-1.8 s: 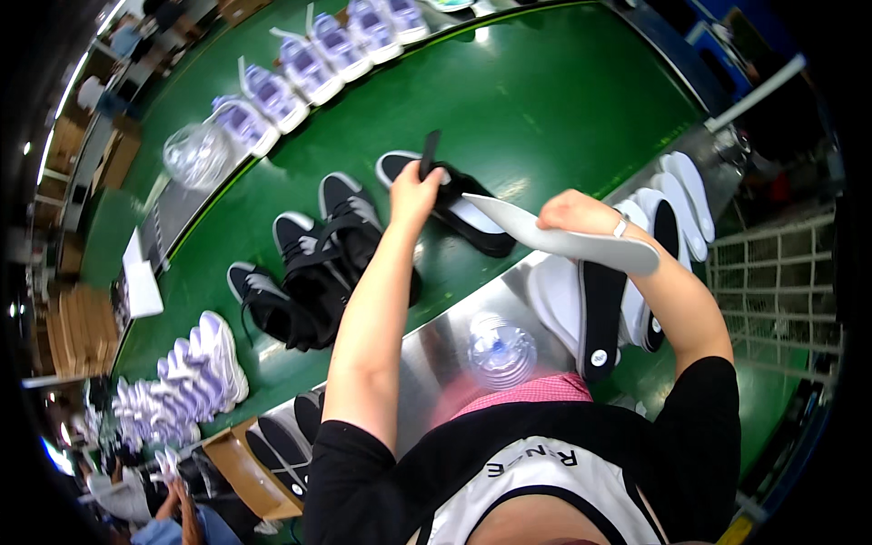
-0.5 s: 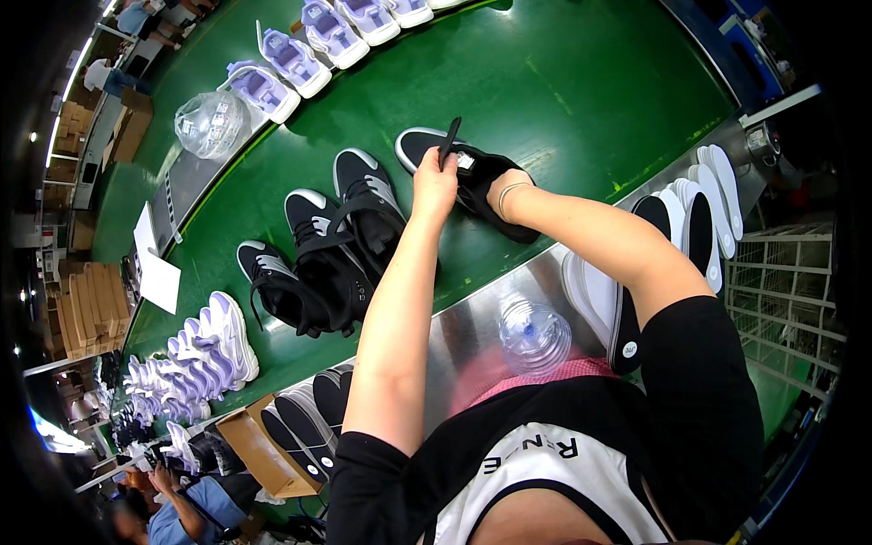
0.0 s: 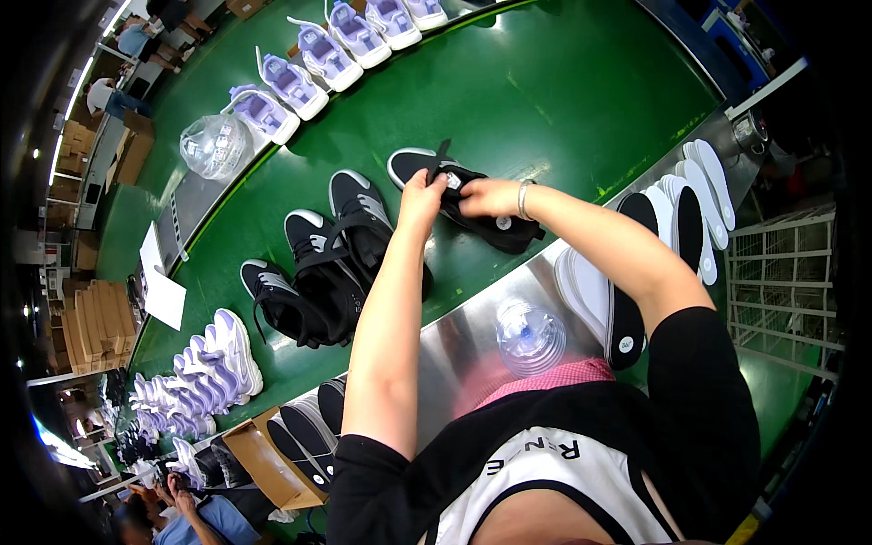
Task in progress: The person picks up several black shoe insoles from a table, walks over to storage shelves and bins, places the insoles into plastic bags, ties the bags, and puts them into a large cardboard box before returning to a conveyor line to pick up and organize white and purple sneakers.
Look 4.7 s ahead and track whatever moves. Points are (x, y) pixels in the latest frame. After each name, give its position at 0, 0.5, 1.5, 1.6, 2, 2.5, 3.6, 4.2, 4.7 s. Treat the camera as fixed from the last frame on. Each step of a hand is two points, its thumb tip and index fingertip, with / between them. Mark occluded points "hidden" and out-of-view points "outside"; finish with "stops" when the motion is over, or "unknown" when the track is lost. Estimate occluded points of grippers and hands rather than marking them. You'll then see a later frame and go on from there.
black insole with grey underside: (490, 218) (474, 224) hidden hidden hidden hidden hidden hidden hidden
black and grey sneaker: (461, 198) (447, 203) (435, 209) (435, 209) (435, 209) (435, 209) hidden hidden hidden
stack of black insoles: (627, 293) (627, 293) (631, 279) (638, 292) (599, 375) outside outside hidden hidden
stack of black insoles: (688, 234) (688, 234) (674, 248) (688, 258) (690, 308) (463, 518) outside hidden hidden
left hand: (448, 175)/(449, 173) (425, 183)/(413, 165) (615, 330)/(586, 321) (617, 338)/(611, 324) (639, 411)/(625, 374) (504, 540)/(493, 513) outside (429, 543)/(429, 536) outside
right hand: (470, 217)/(473, 213) (518, 263)/(522, 268) (677, 272)/(672, 266) (689, 273)/(681, 264) (692, 349)/(665, 314) (505, 516)/(485, 500) (426, 541)/(420, 539) (407, 520)/(405, 519) (398, 509)/(396, 511)

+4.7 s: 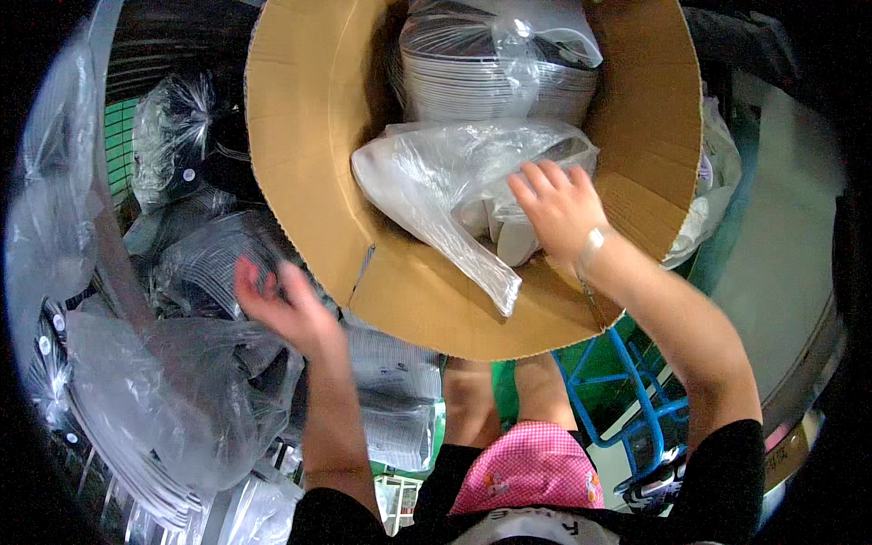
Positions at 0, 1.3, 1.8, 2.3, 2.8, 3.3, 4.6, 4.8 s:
clear bag of pale insoles: (470, 184) (626, 394) (532, 284) (490, 254) (496, 205) (555, 201) (490, 178) (479, 256)
empty clear plastic bag with label: (538, 25) (538, 25) (538, 25) (538, 25) (538, 25) (538, 25) (538, 25) outside
left hand: (306, 257)/(272, 244) outside (556, 414)/(558, 372) (531, 384)/(514, 365) (446, 271)/(449, 267) (570, 341)/(582, 290) (443, 229)/(431, 215) (431, 222)/(399, 203)
right hand: (551, 229)/(533, 192) (535, 501)/(511, 486) (566, 343)/(556, 324) (553, 361)/(539, 345) (601, 231)/(581, 242) (513, 312)/(491, 243) (560, 74)/(550, 29) (540, 57)/(526, 43)

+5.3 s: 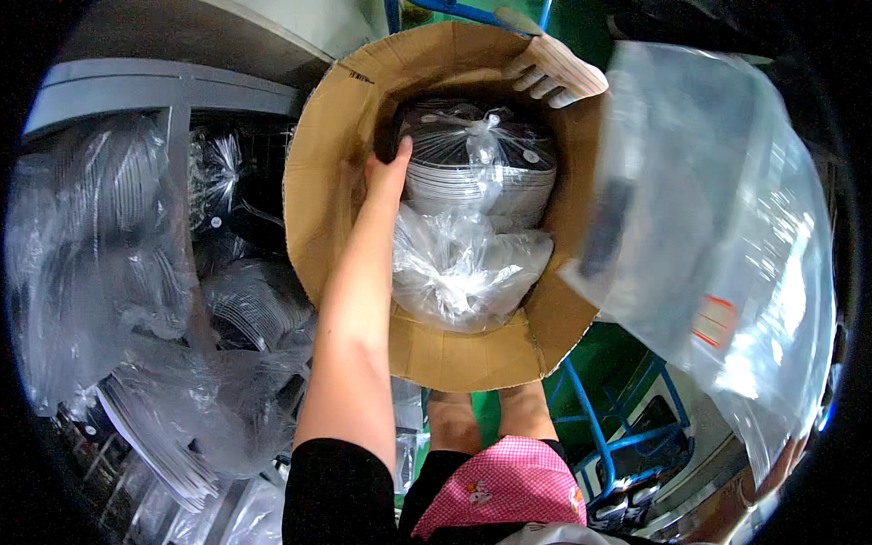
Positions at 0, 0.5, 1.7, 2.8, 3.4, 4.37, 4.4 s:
empty clear plastic bag with label: (708, 245) (682, 260) hidden hidden (650, 259) stops
large tied bag of stacked black insoles: (477, 163) (488, 227) (493, 240) (506, 233) (504, 253) (483, 279) (485, 280)
loose clear bag of black and grey insoles: hidden (442, 147) (442, 147) (461, 132) (443, 121) (470, 161) (467, 165)
left hand: (410, 142)/(379, 152) (468, 273)/(435, 265) (430, 238)/(435, 230) (422, 125)/(422, 120) (405, 126)/(407, 121) (325, 181)/(317, 145) (313, 196)/(302, 158)
right hand: (793, 419)/(800, 400) (708, 349)/(703, 345) (494, 241)/(494, 230) (494, 290)/(497, 279) (465, 387)/(473, 379) (450, 352)/(447, 349) (449, 349)/(449, 348)

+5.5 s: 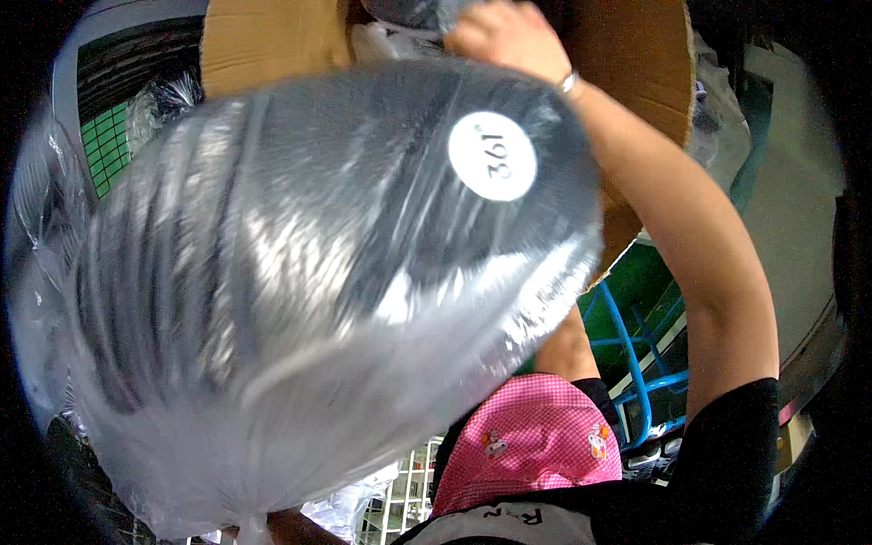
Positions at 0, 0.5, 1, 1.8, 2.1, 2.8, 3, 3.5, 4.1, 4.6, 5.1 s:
large tied bag of stacked black insoles: (416, 14) (491, 6) stops
loose clear bag of black and grey insoles: (334, 279) (334, 344) (427, 496) outside outside outside (491, 524) outside hidden hidden outside
left hand: (220, 491)/(197, 484) (256, 505)/(239, 494) outside (465, 509)/(463, 497) outside/(518, 523) (478, 506)/(498, 492) (503, 493)/(526, 478) (366, 462)/(360, 431) unknown
right hand: (473, 50)/(466, 30) (445, 274)/(441, 254) (572, 487)/(585, 464) (540, 527)/(556, 531) outside outside (538, 466)/(548, 457) outside (697, 539)/outside (711, 523)/(704, 523) (573, 479)/(576, 460)

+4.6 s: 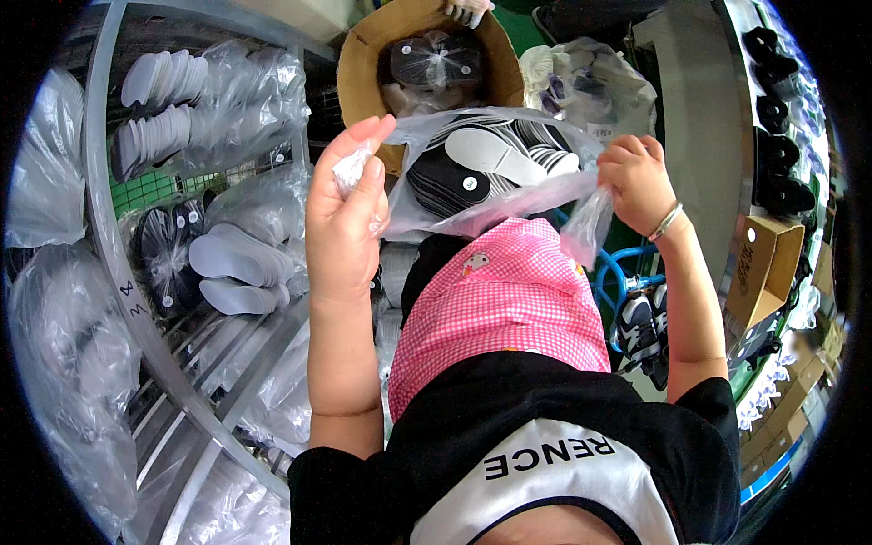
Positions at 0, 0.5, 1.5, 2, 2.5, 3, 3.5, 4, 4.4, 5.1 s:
loose clear bag of black and grey insoles: (488, 166) (487, 178) (497, 173) (497, 169) (495, 170) (496, 171) (497, 168) (497, 170) (490, 171) (472, 180)
left hand: (370, 161)/(370, 121) (397, 199)/(397, 160) unknown
right hand: (616, 184)/(603, 180) (538, 262)/(539, 259) (466, 227)/(474, 199) (513, 242)/(510, 216) (508, 239)/(504, 221) (509, 174)/(520, 136) (513, 215)/(503, 199) (519, 199)/(516, 181) (604, 214)/(610, 200) (641, 285)/(646, 270)

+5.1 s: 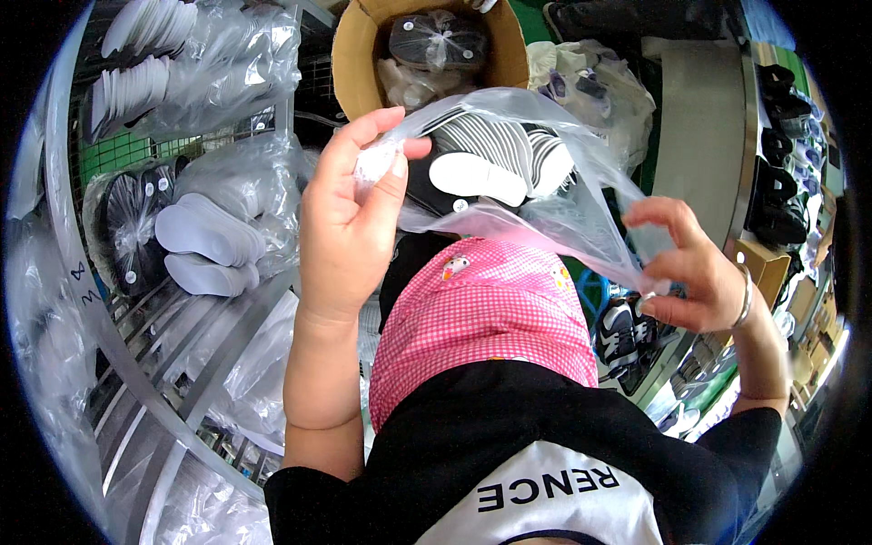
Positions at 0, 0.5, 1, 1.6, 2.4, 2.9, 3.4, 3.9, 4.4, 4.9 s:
loose clear bag of black and grey insoles: (493, 170) (485, 159) (479, 159) (485, 161) (493, 155) (496, 147) (494, 148) (495, 141) (494, 125) (403, 81)
left hand: (394, 161)/(395, 120) (502, 305)/(511, 287) (516, 256)/(526, 216) (506, 225)/(487, 230) (428, 172)/(414, 177) (548, 234)/(532, 216) (507, 187)/(499, 194) (491, 178)/(491, 172) (497, 173)/(490, 144) (384, 126)/(372, 115)
right hand: (651, 304)/(658, 289) (551, 286)/(530, 223) (514, 241)/(507, 230) (513, 224)/(510, 209) (577, 199)/(569, 203) (493, 217)/(488, 195) (518, 191)/(518, 176) (511, 186)/(503, 172) (521, 157)/(518, 155) (472, 42)/(472, 33)

